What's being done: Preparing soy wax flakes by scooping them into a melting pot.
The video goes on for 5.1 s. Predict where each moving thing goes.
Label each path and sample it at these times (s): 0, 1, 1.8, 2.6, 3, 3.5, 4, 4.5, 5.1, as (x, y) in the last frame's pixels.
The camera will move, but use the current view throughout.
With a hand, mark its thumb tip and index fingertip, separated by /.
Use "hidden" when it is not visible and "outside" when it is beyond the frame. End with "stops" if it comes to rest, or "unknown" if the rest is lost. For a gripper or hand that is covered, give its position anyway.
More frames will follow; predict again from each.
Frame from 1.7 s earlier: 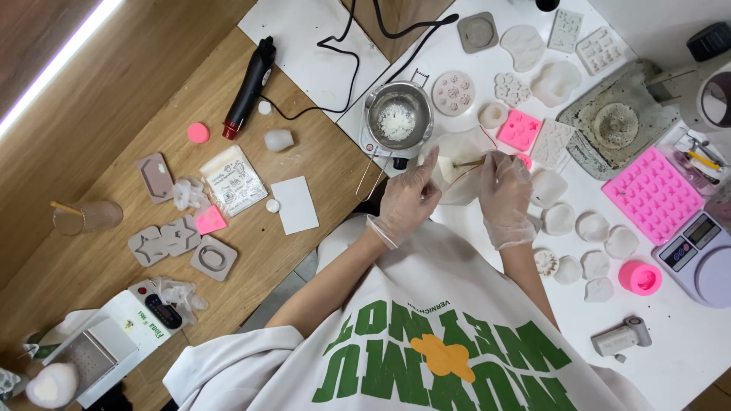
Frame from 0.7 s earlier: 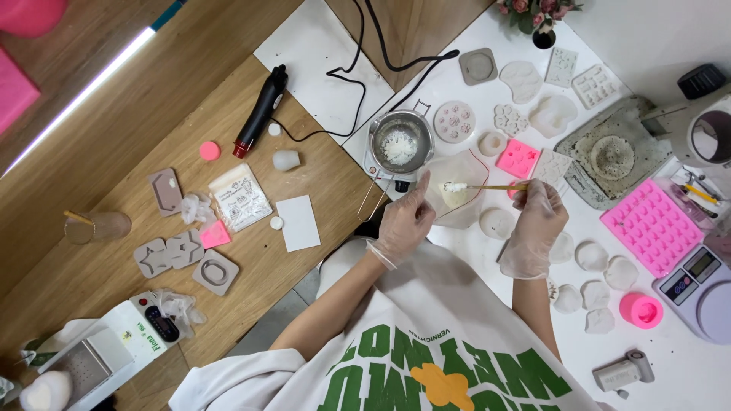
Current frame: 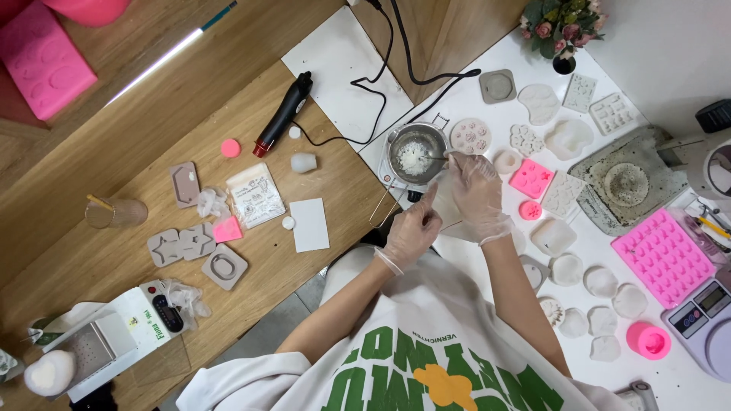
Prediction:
clear zip bag of wax flakes: (449, 205) (468, 205) (463, 201) (452, 210) (462, 203) (461, 209) (468, 208) (461, 200) (445, 202)
long gold spoon: (441, 159) (480, 204) (497, 203) (443, 151) (499, 194) (477, 213) (501, 213) (495, 198) (444, 154)
left hand: (436, 220)/(438, 185) (448, 221)/(462, 186) (437, 219)/(437, 181) (435, 221)/(435, 187) (437, 222)/(436, 184) (457, 231)/(470, 197) (447, 226)/(455, 188) (433, 218)/(433, 183) (433, 216)/(431, 183)
right hand: (450, 159)/(449, 160) (500, 198)/(496, 196) (539, 204)/(533, 202) (449, 148)/(446, 147) (552, 192)/(540, 193) (498, 209)/(493, 208) (531, 211)/(521, 212) (542, 195)/(535, 197) (459, 150)/(452, 152)

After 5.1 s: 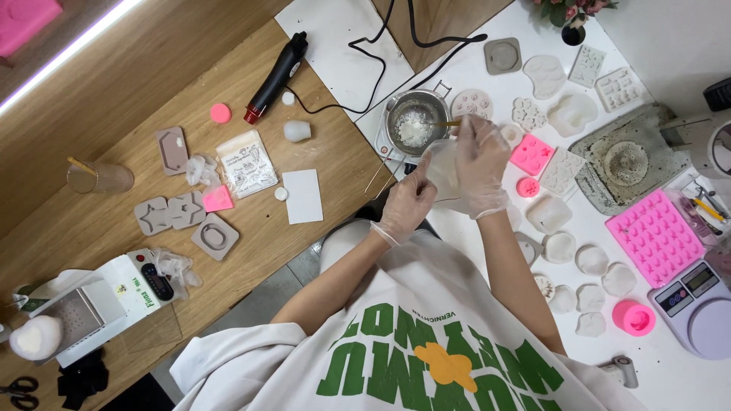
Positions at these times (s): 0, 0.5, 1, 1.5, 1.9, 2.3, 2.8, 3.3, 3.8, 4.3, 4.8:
clear zip bag of wax flakes: (447, 175) (464, 175) (472, 179) (469, 183) (467, 180) (462, 174) (454, 173) (459, 176) (478, 180) stops
long gold spoon: (449, 123) (504, 168) (481, 185) (489, 190) (499, 185) (503, 174) (464, 111) (487, 141) (481, 187) (489, 186) (501, 184)
left hand: (433, 189)/(432, 155) (436, 192)/(437, 154) (450, 197)/(460, 159) (452, 201)/(464, 162) (440, 199)/(446, 157) (431, 191)/(431, 155) (431, 190)/(431, 157) (432, 188)/(430, 156) (456, 200)/(472, 160) (447, 204)/(458, 160) (438, 199)/(443, 158)
right hand: (465, 118)/(457, 121) (553, 171)/(536, 171) (496, 187)/(502, 180) (519, 189)/(510, 190) (543, 187)/(533, 188) (552, 175)/(543, 176) (502, 104)/(489, 102) (528, 145)/(522, 138) (497, 186)/(498, 185) (518, 188)/(511, 185) (544, 189)/(532, 186)

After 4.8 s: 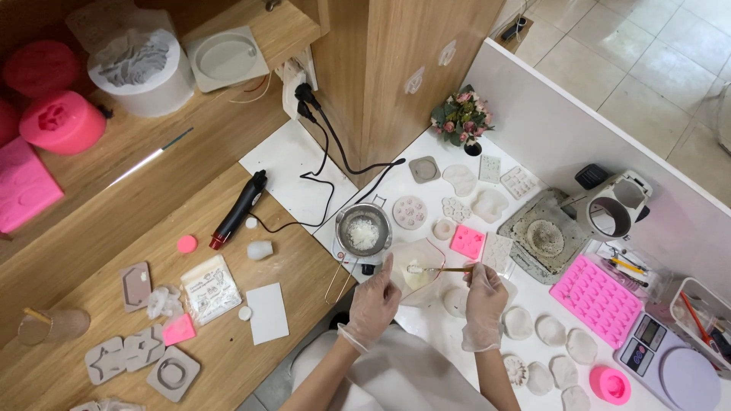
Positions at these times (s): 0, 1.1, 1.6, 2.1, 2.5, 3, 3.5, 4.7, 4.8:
clear zip bag of wax flakes: (418, 271) (411, 261) (420, 264) (423, 265) (421, 264) (415, 265) (402, 270) (422, 265) (422, 264)
long gold spoon: (443, 269) (410, 225) (433, 267) (445, 270) (448, 267) (439, 257) (394, 223) (436, 266) (441, 266)
left hand: (393, 291)/(390, 255) (390, 283)/(386, 258) (403, 288)/(405, 252) (406, 287)/(407, 251) (398, 283)/(396, 249) (392, 287)/(388, 255) (392, 289)/(388, 257) (406, 283)/(414, 249) (406, 283)/(413, 249)
right hand: (477, 268)/(468, 267) (440, 225)/(435, 224) (444, 269)/(448, 263) (469, 267)/(459, 267) (483, 265)/(476, 268) (475, 253)/(466, 257) (404, 219)/(400, 219) (463, 263)/(453, 264) (469, 264)/(458, 266)

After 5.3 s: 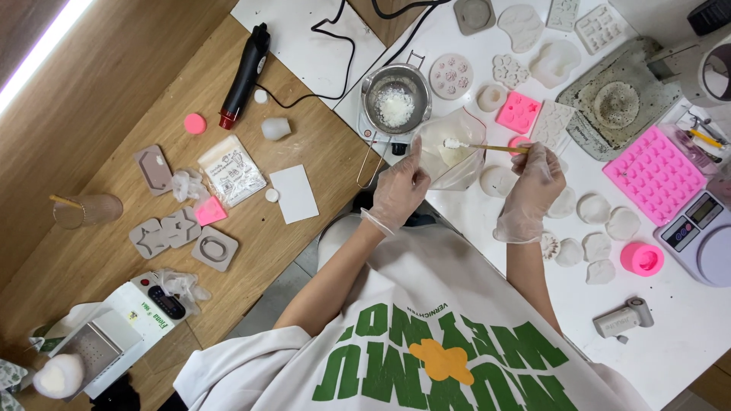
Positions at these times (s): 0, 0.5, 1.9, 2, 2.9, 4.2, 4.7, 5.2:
long gold spoon: (489, 146) (431, 106) (478, 155) (482, 156) (479, 120) (478, 153) (476, 155) (490, 152)
left hand: (423, 176)/(418, 137) (421, 177)/(418, 143) (446, 178)/(451, 137) (444, 179)/(448, 137) (422, 174)/(418, 142) (445, 177)/(457, 137) (450, 179)/(457, 139) (438, 176)/(445, 137)
right hand: (533, 146)/(524, 146) (469, 94)/(458, 95) (508, 151)/(497, 154) (513, 153)/(502, 155) (525, 116)/(515, 115) (495, 152)/(499, 146) (501, 151)/(490, 152) (530, 151)/(524, 152)

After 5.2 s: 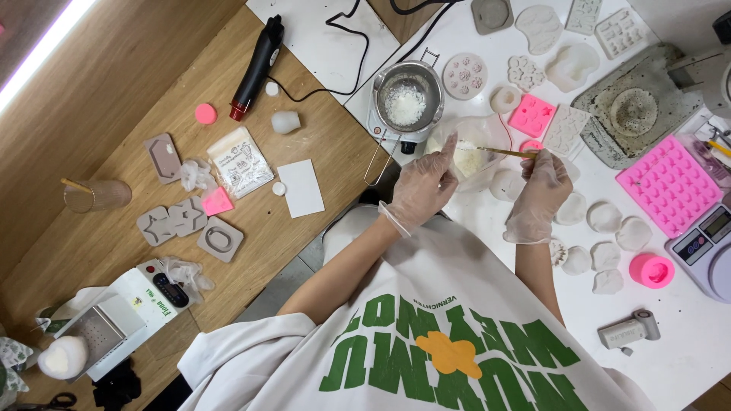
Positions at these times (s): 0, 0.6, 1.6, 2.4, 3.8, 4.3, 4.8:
clear zip bag of wax flakes: (469, 151) (461, 150) (467, 152) (462, 156) (448, 152) (462, 153) (466, 154)
long gold spoon: (500, 151) (501, 142) (504, 149) (480, 156) (444, 89) (498, 127) (480, 158)
left hand: (447, 173)/(456, 133) (429, 171)/(426, 138) (441, 173)/(440, 131) (448, 173)/(456, 132) (432, 171)/(428, 137) (431, 172)/(428, 135) (457, 177)/(469, 137)
right hand: (542, 152)/(535, 153) (549, 144)/(540, 143) (546, 138)/(534, 144) (507, 153)/(496, 154) (473, 82)/(461, 82) (546, 126)/(531, 120) (499, 155)/(495, 154)

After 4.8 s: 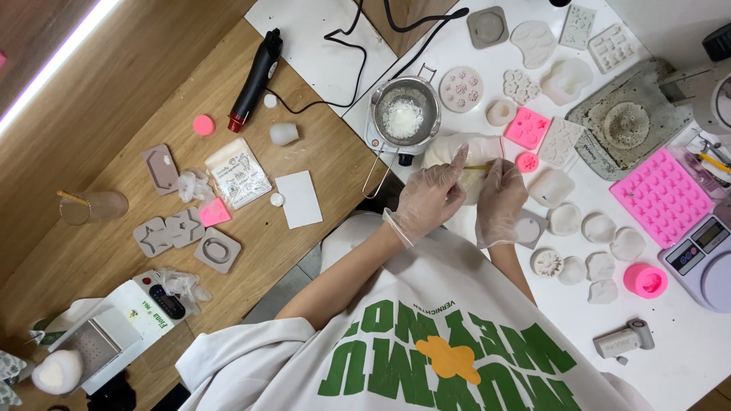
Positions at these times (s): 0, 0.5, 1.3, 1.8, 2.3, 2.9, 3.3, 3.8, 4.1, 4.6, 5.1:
clear zip bag of wax flakes: (464, 163) (464, 167) (457, 165) (442, 167) (469, 165) (461, 169) stops
long gold spoon: (477, 167) (485, 171) (497, 145) (436, 111) (496, 161) (480, 164) (491, 166) (494, 159) (499, 154) (460, 104) (486, 132)
left hand: (455, 185)/(467, 146) (452, 185)/(464, 146) (429, 181)/(425, 147) (431, 183)/(427, 151) (442, 183)/(445, 143) (451, 185)/(460, 147) (445, 185)/(453, 146) (435, 180)/(436, 140) (430, 177)/(427, 142) stops
right hand: (496, 164)/(492, 163) (517, 166)/(505, 169) (551, 142)/(539, 145) (443, 116)/(443, 105) (537, 156)/(528, 159) (504, 159)/(496, 159) (524, 164)/(515, 164) (538, 157)/(529, 158) (546, 155)/(536, 154) (509, 96)/(494, 95) (529, 136)/(518, 134)

